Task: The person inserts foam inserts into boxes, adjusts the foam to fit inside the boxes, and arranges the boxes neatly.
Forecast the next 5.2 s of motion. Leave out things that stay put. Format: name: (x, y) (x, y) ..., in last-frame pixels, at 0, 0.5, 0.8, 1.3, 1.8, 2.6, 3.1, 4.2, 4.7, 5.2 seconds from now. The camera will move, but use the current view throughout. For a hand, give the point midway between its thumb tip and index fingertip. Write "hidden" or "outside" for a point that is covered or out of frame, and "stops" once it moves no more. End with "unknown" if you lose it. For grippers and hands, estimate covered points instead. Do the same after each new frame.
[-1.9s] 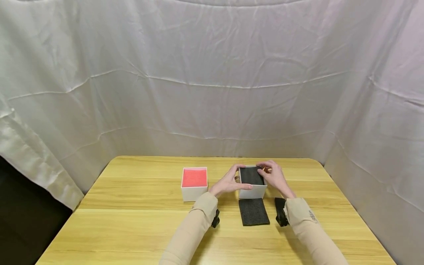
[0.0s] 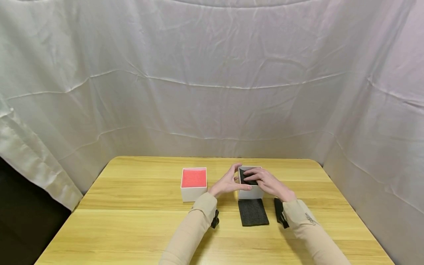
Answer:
black square foam insert: (279, 206) (279, 206) (279, 206) (279, 206) (279, 206) (279, 206) (279, 206) (290, 211) (290, 208) (288, 198)
right hand: (252, 179) (251, 178) (252, 178) (254, 177) (262, 179) (285, 194) (290, 204) (290, 208) (292, 199) (295, 189)

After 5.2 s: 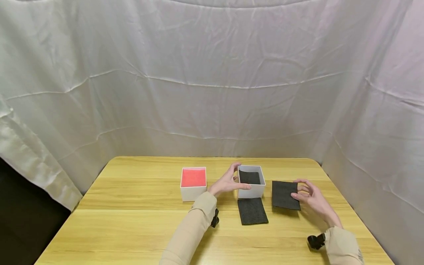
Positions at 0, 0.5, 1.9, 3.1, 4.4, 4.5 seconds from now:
black square foam insert: (286, 195) (282, 183) (256, 172) (252, 173) stops
right hand: (294, 188) (290, 177) (264, 164) (259, 163) (251, 176) (251, 176)

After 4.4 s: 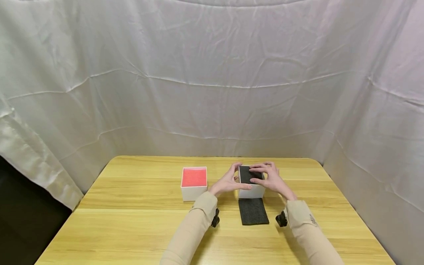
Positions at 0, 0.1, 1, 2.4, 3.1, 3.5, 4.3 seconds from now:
right hand: (252, 176) (252, 176) (248, 177) (265, 169) (264, 199) (264, 203) (264, 207)

